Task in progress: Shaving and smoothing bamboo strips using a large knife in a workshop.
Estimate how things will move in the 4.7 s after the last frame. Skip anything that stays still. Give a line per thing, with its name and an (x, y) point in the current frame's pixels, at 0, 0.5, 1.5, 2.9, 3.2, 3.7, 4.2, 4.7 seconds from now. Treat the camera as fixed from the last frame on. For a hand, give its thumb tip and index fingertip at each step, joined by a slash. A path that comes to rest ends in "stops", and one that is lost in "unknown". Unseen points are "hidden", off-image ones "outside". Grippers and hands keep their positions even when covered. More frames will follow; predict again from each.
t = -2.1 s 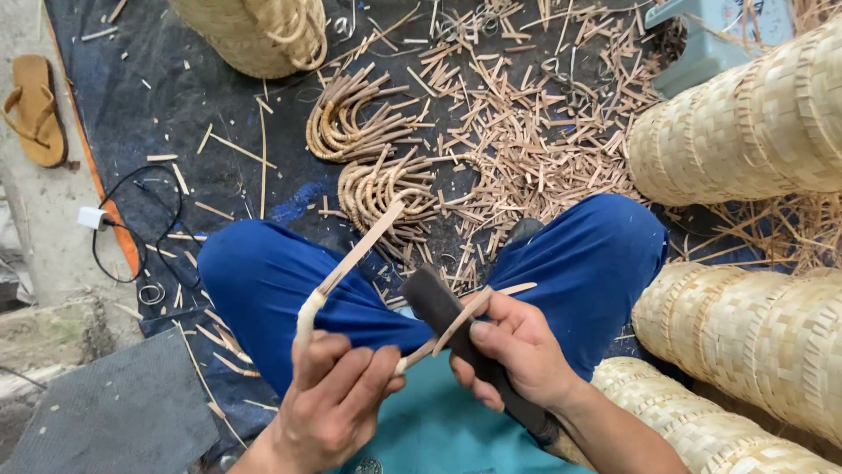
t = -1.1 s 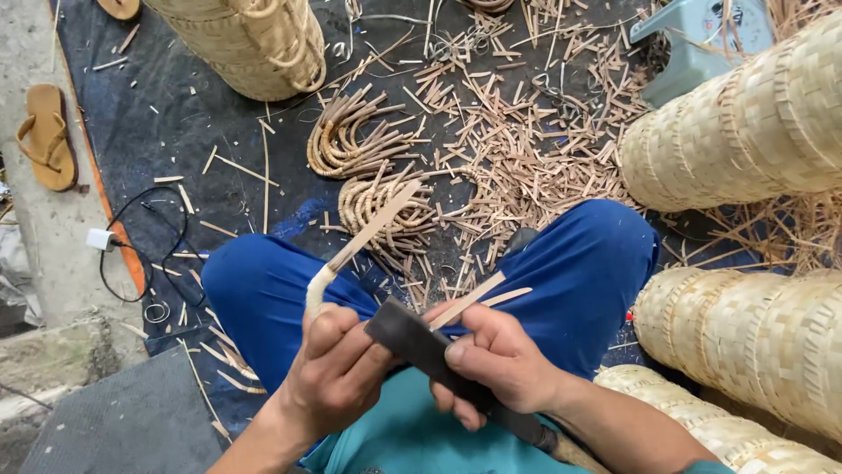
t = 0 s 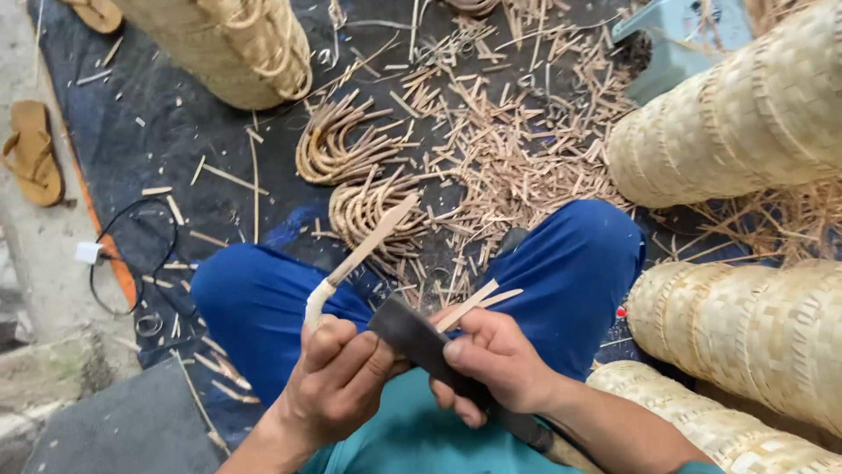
large knife with dark blade and wooden handle: (482, 398) (491, 388) (494, 390) (557, 272) (570, 269) (578, 273) (490, 359) (490, 363)
U-shaped wrapped bamboo strip: (326, 362) (312, 395) (293, 400) hidden hidden hidden hidden hidden
U-shaped wrapped bamboo strip: hidden hidden hidden hidden (389, 207) (367, 212) (386, 344) (361, 378)
left hand: (401, 357)/(396, 340) (391, 384)/(382, 360) (376, 390)/(366, 367) (216, 189)/(210, 180) (409, 197)/(407, 185) (390, 183)/(395, 176) (420, 294)/(445, 280) (391, 325)/(415, 311)
right hand: (451, 347)/(427, 335) (463, 339)/(442, 329) (461, 335)/(452, 318) (546, 201)/(536, 190) (559, 201)/(547, 188) (574, 195)/(557, 187) (458, 302)/(436, 271) (463, 312)/(445, 295)

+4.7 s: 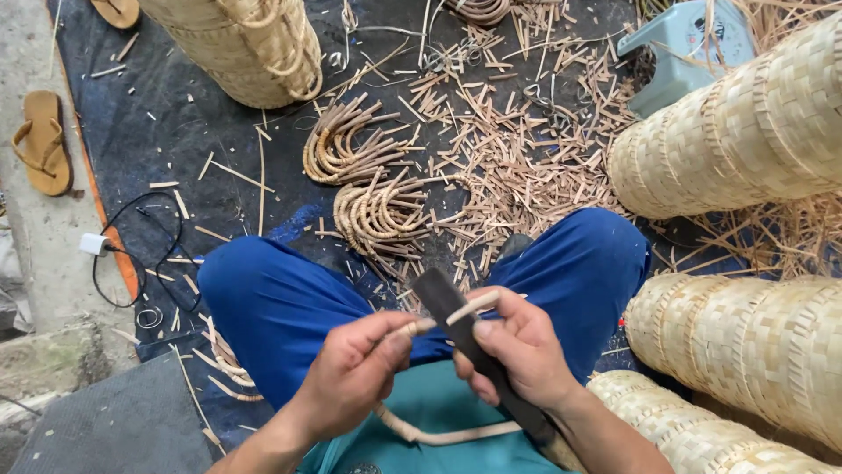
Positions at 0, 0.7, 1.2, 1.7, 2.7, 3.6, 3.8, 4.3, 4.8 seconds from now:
large knife with dark blade and wooden handle: (501, 382) (491, 400) (486, 400) (488, 398) (494, 398) (523, 387) (515, 386) (618, 374) (531, 368)
U-shaped wrapped bamboo strip: (372, 392) (398, 389) (399, 391) (398, 390) (395, 403) (375, 408) (380, 400) (358, 403) (376, 324)
left hand: (404, 340)/(428, 326) (431, 329)/(446, 329) (430, 338)/(447, 340) (429, 338)/(451, 336) (427, 347)/(431, 365) (401, 359)/(415, 343) (408, 356)/(425, 342) (378, 361)/(394, 346) (372, 277)/(392, 262)
right hand: (476, 330)/(457, 312) (465, 345)/(448, 310) (466, 349)/(446, 314) (468, 346)/(446, 313) (472, 349)/(449, 329) (508, 327)/(494, 306) (493, 327)/(481, 313) (616, 290)/(590, 277) (522, 304)/(497, 298)

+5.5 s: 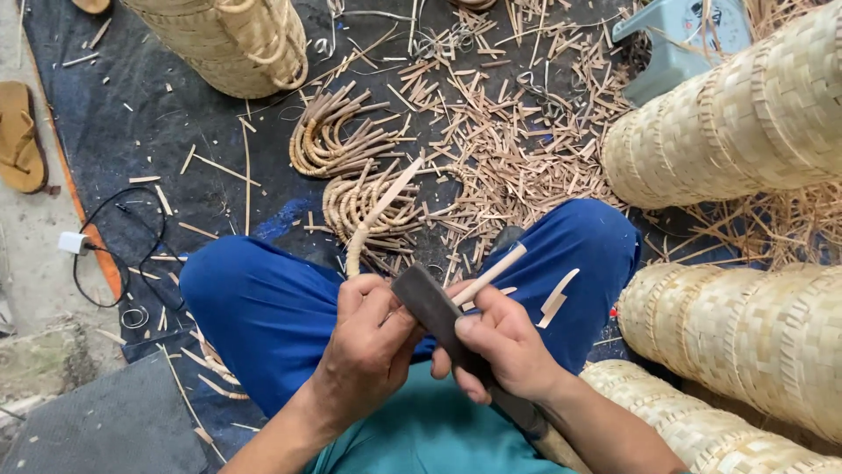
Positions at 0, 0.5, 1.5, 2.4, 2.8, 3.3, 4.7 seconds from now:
large knife with dark blade and wooden handle: (489, 378) (498, 373) (497, 385) (482, 390) (497, 380) (496, 382) (570, 246)
U-shaped wrapped bamboo strip: (368, 309) (330, 359) (318, 374) (316, 375) (302, 401) (305, 388) hidden
left hand: (424, 324)/(434, 300) (395, 368)/(396, 349) (396, 372)/(395, 349) (392, 377)/(393, 353) (382, 402)/(378, 381) (382, 395)/(378, 369) (362, 151)/(349, 146)
right hand: (463, 317)/(442, 300) (478, 309)/(460, 298) (472, 329)/(447, 321) (458, 340)/(434, 334) (472, 323)/(464, 303) (474, 326)/(454, 312) (567, 186)/(556, 169)

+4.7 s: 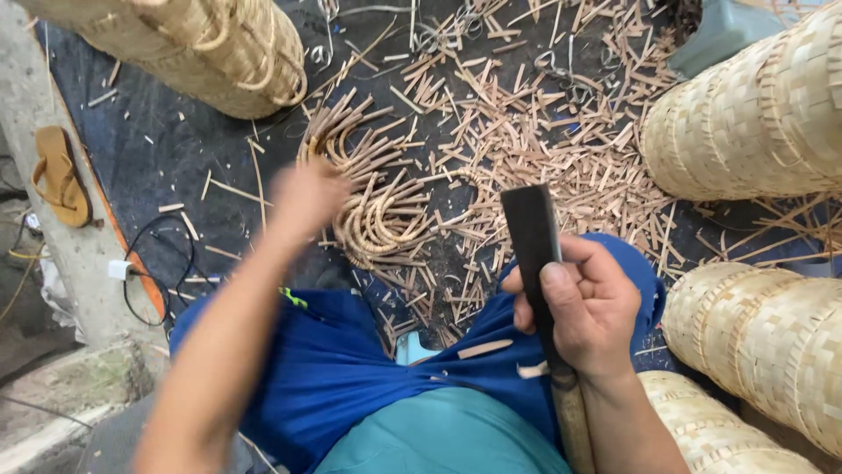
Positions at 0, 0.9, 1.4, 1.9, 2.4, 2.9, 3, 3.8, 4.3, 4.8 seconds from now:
large knife with dark blade and wooden handle: (554, 349) (531, 396) outside outside outside outside outside outside outside outside
U-shaped wrapped bamboo strip: hidden (358, 373) outside outside outside outside outside outside outside outside
left hand: (347, 189)/(335, 182) (373, 339)/(387, 300) (361, 429)/(388, 409) (341, 457)/(369, 435) (358, 440)/(381, 430) (343, 461)/(371, 437) (343, 462)/(371, 440) (350, 439)/(366, 441) (344, 459)/(371, 437) outside/(335, 453)
right hand: (553, 270)/(543, 241) (506, 308)/(481, 280) (424, 414)/(413, 378) (444, 419)/(429, 390) (400, 463)/(389, 415) (420, 446)/(408, 412) (425, 442)/(412, 410) (401, 464)/(393, 435) (406, 457)/(392, 421) (520, 403)/(521, 405)

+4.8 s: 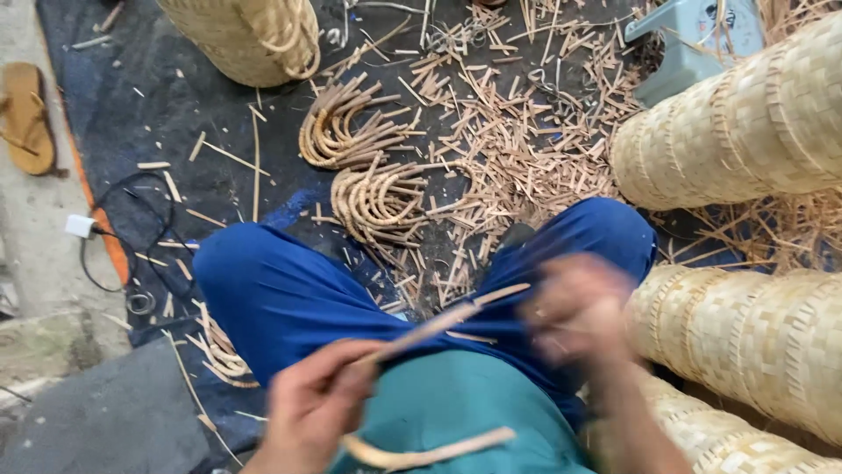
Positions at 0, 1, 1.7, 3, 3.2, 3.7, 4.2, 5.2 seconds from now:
large knife with dark blade and wooden handle: (579, 362) (567, 367) (535, 361) (480, 393) (484, 393) (495, 389) (579, 363) (586, 250)
U-shaped wrapped bamboo strip: (339, 421) (345, 399) (377, 306) (337, 340) (332, 353) (314, 394) (265, 410) hidden
left hand: (362, 375)/(381, 358) (361, 346)/(380, 330) (443, 337)/(436, 298) (398, 349)/(402, 332) (407, 357)/(407, 335) (395, 386)/(388, 365) (340, 388)/(336, 378) (363, 113)/(370, 96)
right hand: (564, 287)/(563, 291) (555, 284)/(527, 273) (519, 289)/(494, 293) (453, 337)/(430, 319) (456, 340)/(434, 334) (472, 332)/(455, 327) (562, 281)/(536, 273) (589, 195)/(570, 182)

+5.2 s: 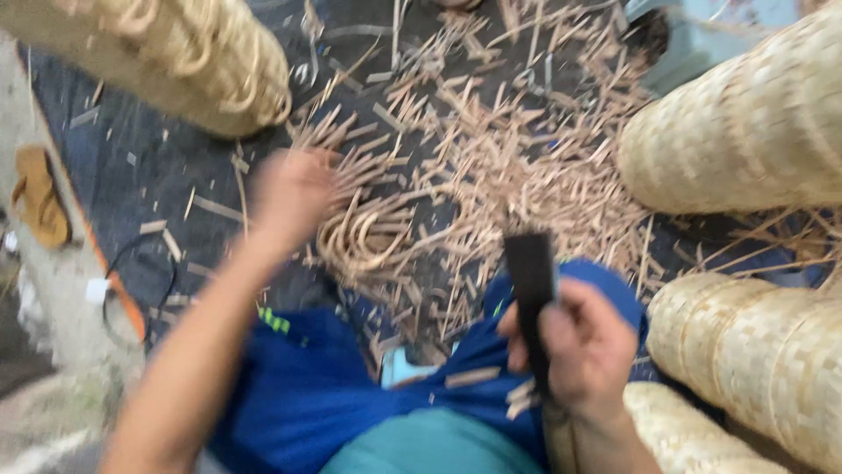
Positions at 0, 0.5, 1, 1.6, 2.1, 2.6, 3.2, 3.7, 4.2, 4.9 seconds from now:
large knife with dark blade and wooden handle: (549, 388) (530, 358) (518, 339) outside outside outside outside outside outside outside
U-shaped wrapped bamboo strip: hidden (464, 213) (405, 244) (317, 472) outside outside outside outside outside outside
left hand: (326, 185)/(333, 165) (471, 217)/(460, 206) (409, 242)/(410, 219) outside/(311, 434) outside outside outside outside outside outside/(325, 472)

